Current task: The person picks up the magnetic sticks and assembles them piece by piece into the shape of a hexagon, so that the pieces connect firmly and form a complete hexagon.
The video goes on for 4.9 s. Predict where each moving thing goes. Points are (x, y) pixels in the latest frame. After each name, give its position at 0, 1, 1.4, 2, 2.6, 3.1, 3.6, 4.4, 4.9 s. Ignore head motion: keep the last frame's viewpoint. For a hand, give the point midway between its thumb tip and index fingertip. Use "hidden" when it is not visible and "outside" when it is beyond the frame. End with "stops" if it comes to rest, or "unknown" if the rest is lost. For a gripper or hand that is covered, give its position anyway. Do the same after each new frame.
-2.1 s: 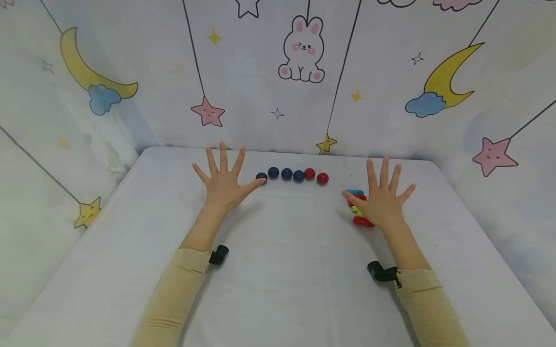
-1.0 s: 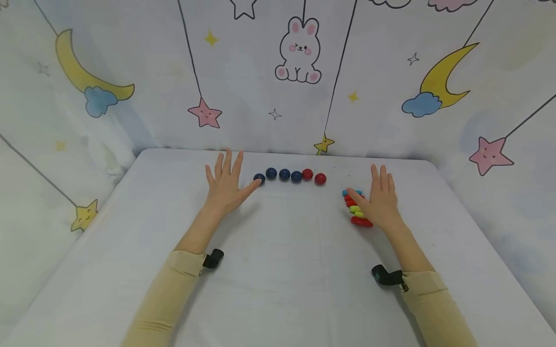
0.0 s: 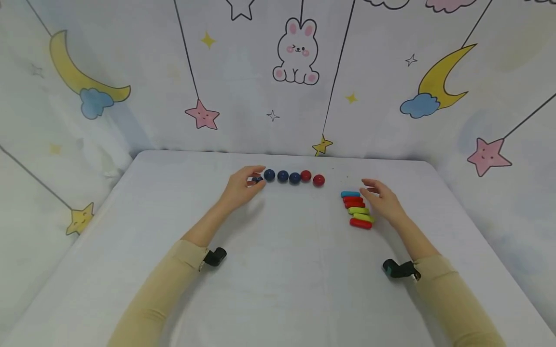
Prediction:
red magnetic ball: (319, 180) (319, 180) (319, 180) (319, 180) (320, 182) (321, 187) (317, 194) (295, 218) (278, 229)
left hand: (266, 175) (311, 184) (318, 181) (324, 177) (323, 181) (324, 187) (320, 193) (298, 218) (279, 229)

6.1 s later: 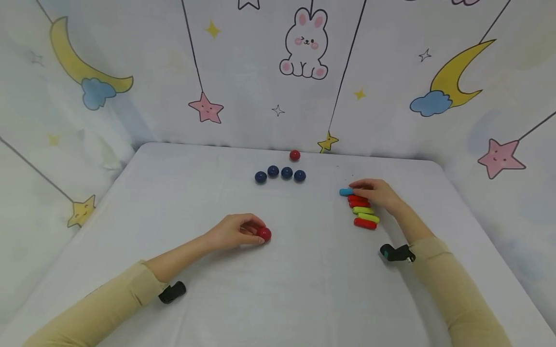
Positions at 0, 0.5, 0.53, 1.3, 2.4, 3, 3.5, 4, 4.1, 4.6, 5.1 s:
light blue magnetic stick: (348, 192) (332, 193) (331, 193) (301, 217) (281, 231) stops
right hand: (355, 189) (336, 193) (335, 194) (304, 218) (283, 232) (286, 231) (320, 208) (316, 177) (314, 169) (301, 156) (298, 156)

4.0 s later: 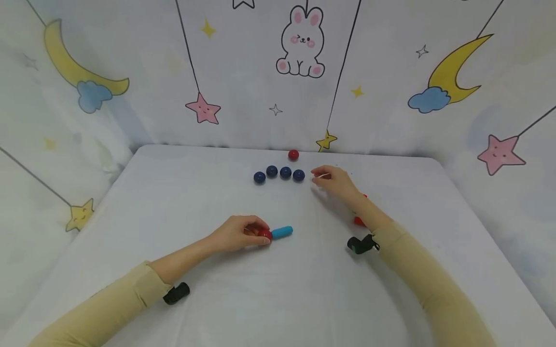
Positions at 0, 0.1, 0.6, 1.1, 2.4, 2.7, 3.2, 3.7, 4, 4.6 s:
red magnetic ball: (293, 155) (293, 155) (293, 155) (293, 155) (306, 211) (302, 223) stops
left hand: (269, 237) (270, 237) (269, 238) (269, 238) (270, 236) (270, 236) (269, 236) (282, 232) (293, 230) (293, 230)
right hand: (314, 176) (312, 169) (299, 155) (296, 156) (310, 212) (306, 223) (300, 228) (300, 226) (301, 226) (348, 192)

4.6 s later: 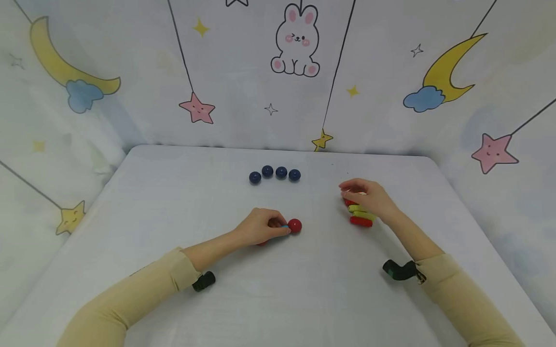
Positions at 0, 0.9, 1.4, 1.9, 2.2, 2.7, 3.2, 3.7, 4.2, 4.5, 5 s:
red magnetic ball: (261, 242) (262, 243) (261, 243) (261, 243) (261, 243) (252, 244) (246, 247) stops
red magnetic ball: (295, 226) (295, 226) (294, 226) (294, 226) (294, 226) (285, 226) (282, 226) stops
red magnetic stick: (351, 197) (346, 193) (323, 203) (313, 218) (309, 222) (302, 223) (296, 227) stops
dark blue magnetic ball: (295, 175) (295, 175) (295, 175) (295, 175) (295, 175) (295, 175) (295, 175) (294, 176) (300, 186) (308, 203) (311, 220)
right hand: (344, 191) (349, 194) (326, 204) (314, 220) (311, 223) (304, 225) (299, 202) (297, 175) (301, 186) (309, 204) (312, 220)

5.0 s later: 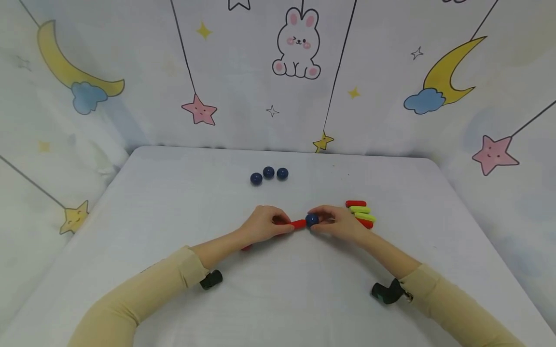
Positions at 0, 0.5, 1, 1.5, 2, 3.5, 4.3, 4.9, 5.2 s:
dark blue magnetic ball: (312, 221) (312, 220) (312, 221) (312, 221) (311, 220) (282, 217) stops
red magnetic stick: (356, 203) (356, 203) (356, 203) (355, 202) (336, 203) (299, 216) (295, 217) stops
dark blue magnetic ball: (282, 173) (282, 173) (282, 173) (282, 173) (282, 173) (282, 173) (282, 173) (282, 175) (291, 187)
left hand: (293, 228) (303, 226) (308, 225) (308, 225) (308, 223) (295, 220) stops
right hand: (313, 221) (313, 222) (324, 213) (360, 201) (340, 204) (302, 218) (290, 178) (285, 176) (293, 187)

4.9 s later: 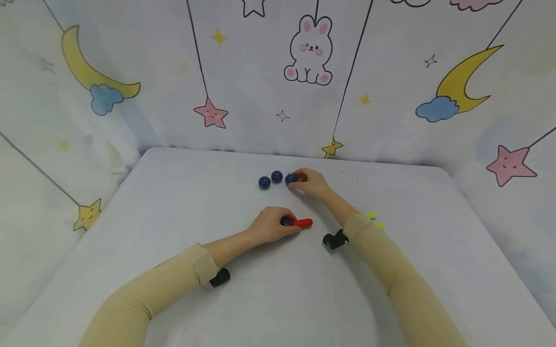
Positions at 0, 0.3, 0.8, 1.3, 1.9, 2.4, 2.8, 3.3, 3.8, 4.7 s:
dark blue magnetic ball: (291, 179) (299, 192) (317, 213) (319, 218) (319, 219) (320, 219) (320, 220) (319, 220) (312, 221) (292, 218)
yellow magnetic stick: (370, 216) (370, 216) (370, 216) (370, 216) (370, 216) (370, 216) (363, 213) (338, 216) (329, 219) (309, 220)
left hand: (300, 227) (300, 227) (300, 226) (301, 226) (312, 222) (315, 224) (315, 224) (314, 224) (312, 220) (305, 223)
right hand: (293, 180) (301, 192) (318, 214) (321, 220) (322, 220) (364, 210) (365, 213) (341, 217) (333, 220) (310, 213)

